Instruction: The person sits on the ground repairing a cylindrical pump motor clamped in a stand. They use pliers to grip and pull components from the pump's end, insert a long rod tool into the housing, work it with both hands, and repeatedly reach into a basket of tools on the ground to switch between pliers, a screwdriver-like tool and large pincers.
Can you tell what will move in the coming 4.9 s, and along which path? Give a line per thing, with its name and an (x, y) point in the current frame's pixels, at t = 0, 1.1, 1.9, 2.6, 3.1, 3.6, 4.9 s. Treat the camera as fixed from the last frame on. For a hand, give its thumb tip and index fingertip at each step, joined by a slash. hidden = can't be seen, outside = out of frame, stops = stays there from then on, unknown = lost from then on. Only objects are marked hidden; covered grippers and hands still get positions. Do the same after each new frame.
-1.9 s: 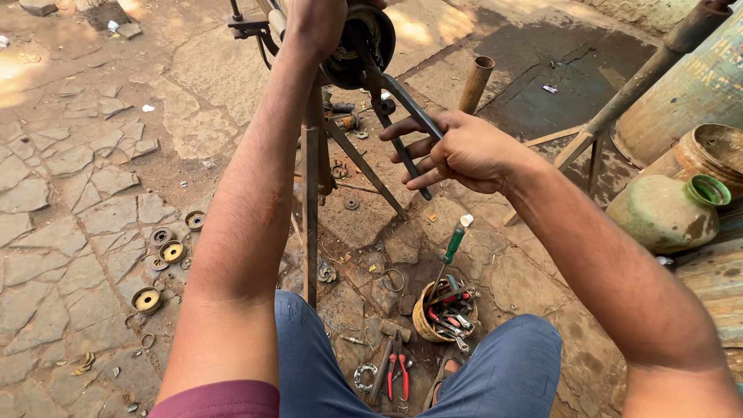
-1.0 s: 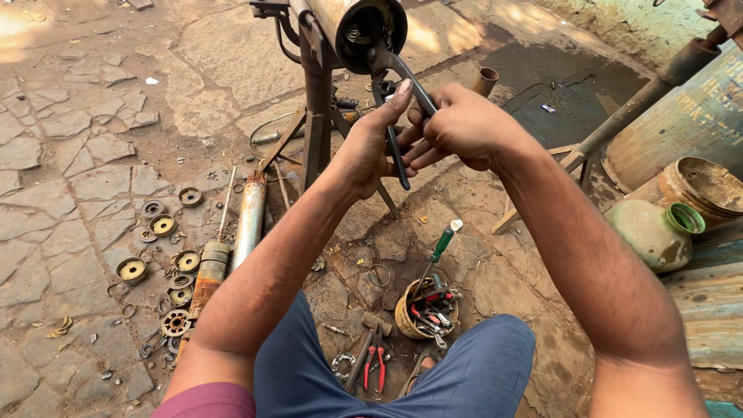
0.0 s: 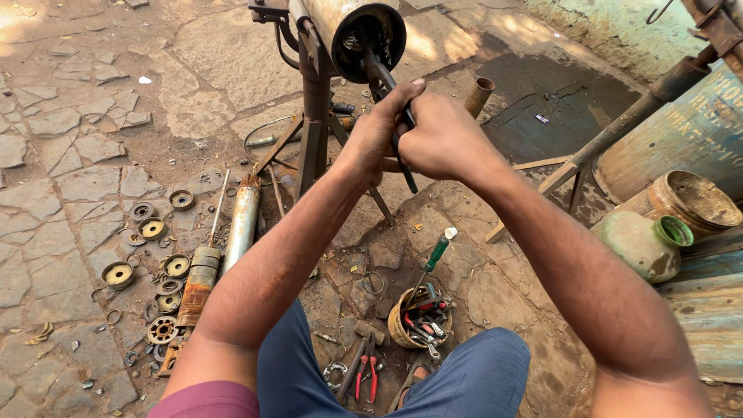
large black metal snips: (387, 95) (383, 96) (376, 99) (357, 126) hidden hidden hidden
cylindrical pump motor housing: (354, 26) (354, 26) (354, 26) (354, 26) (357, 29) (359, 31) (377, 37)
left hand: (411, 85)/(417, 122) (419, 97)/(401, 132) (407, 131)/(395, 146) (366, 175)/(365, 164) unknown
right hand: (413, 138)/(418, 137) (393, 148)/(386, 159) (379, 171)/(396, 160) (344, 190)/(350, 187) (346, 100)/(376, 63) (360, 96)/(380, 73) (382, 62)/(427, 13)

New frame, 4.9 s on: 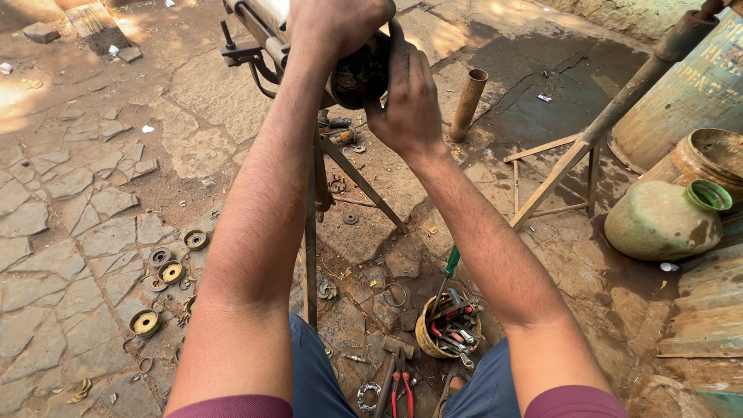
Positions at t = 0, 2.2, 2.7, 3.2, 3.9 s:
cylindrical pump motor housing: (351, 56) (353, 51) (351, 48) (321, 45) (321, 45)
small dark coil of winding wire: hidden hidden hidden (410, 276) (368, 305)
right hand: (360, 80)/(396, 24) (313, 96)/(351, 110) (343, 85)/(350, 97) (383, 287)/(398, 284) (374, 355)/(384, 331)

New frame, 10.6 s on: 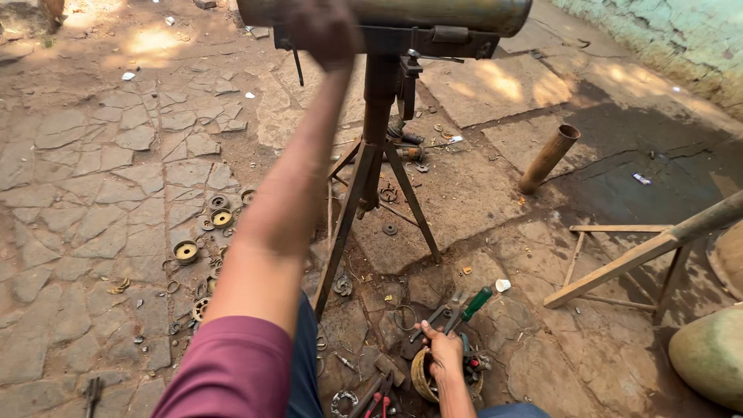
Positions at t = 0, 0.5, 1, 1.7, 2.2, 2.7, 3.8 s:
large black metal snips: (437, 320) (436, 317) (437, 326) (422, 317) (421, 293) (462, 148) (469, 154)
cylindrical pump motor housing: hidden (364, 11) (395, 28) (392, 45) (397, 51) (421, 49) (430, 52)
right hand: (423, 317)/(436, 325) (414, 315)/(425, 322) (418, 322)/(426, 329) (400, 314)/(413, 320) (404, 318)/(408, 317) (491, 222)/(489, 179) (502, 225)/(503, 195)

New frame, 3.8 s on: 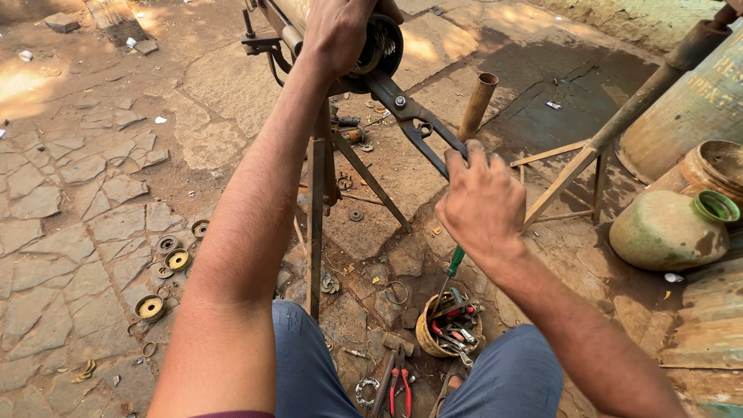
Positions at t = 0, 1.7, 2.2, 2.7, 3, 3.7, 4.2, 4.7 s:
large black metal snips: (420, 123) (421, 116) (407, 131) (386, 130) (377, 120) (378, 103) stops
cylindrical pump motor housing: (358, 33) hidden hidden hidden (349, 40) (335, 16) stops
right hand: (468, 180)/(461, 153) (465, 151)/(437, 157) (443, 195)/(407, 165) (403, 193)/(398, 184) (378, 163)/(373, 159) (398, 160)/(386, 153) (392, 167)/(383, 165) (396, 167)/(394, 167)

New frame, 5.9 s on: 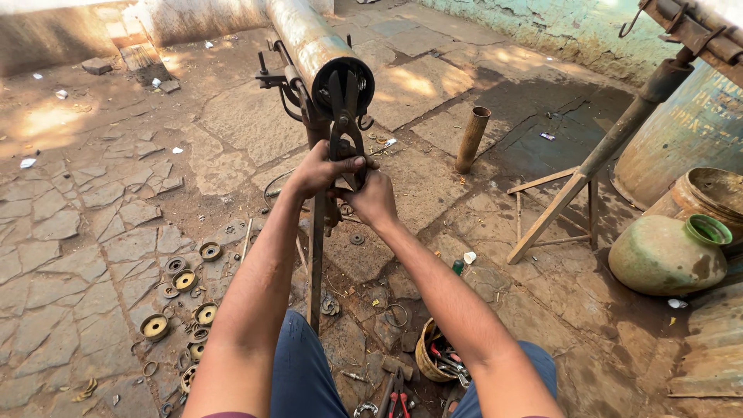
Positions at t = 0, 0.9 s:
large black metal snips: (345, 130) (416, 292)
left hand: (365, 166)/(365, 164) (351, 103)/(326, 104)
right hand: (327, 195)/(345, 175) (396, 305)/(408, 305)

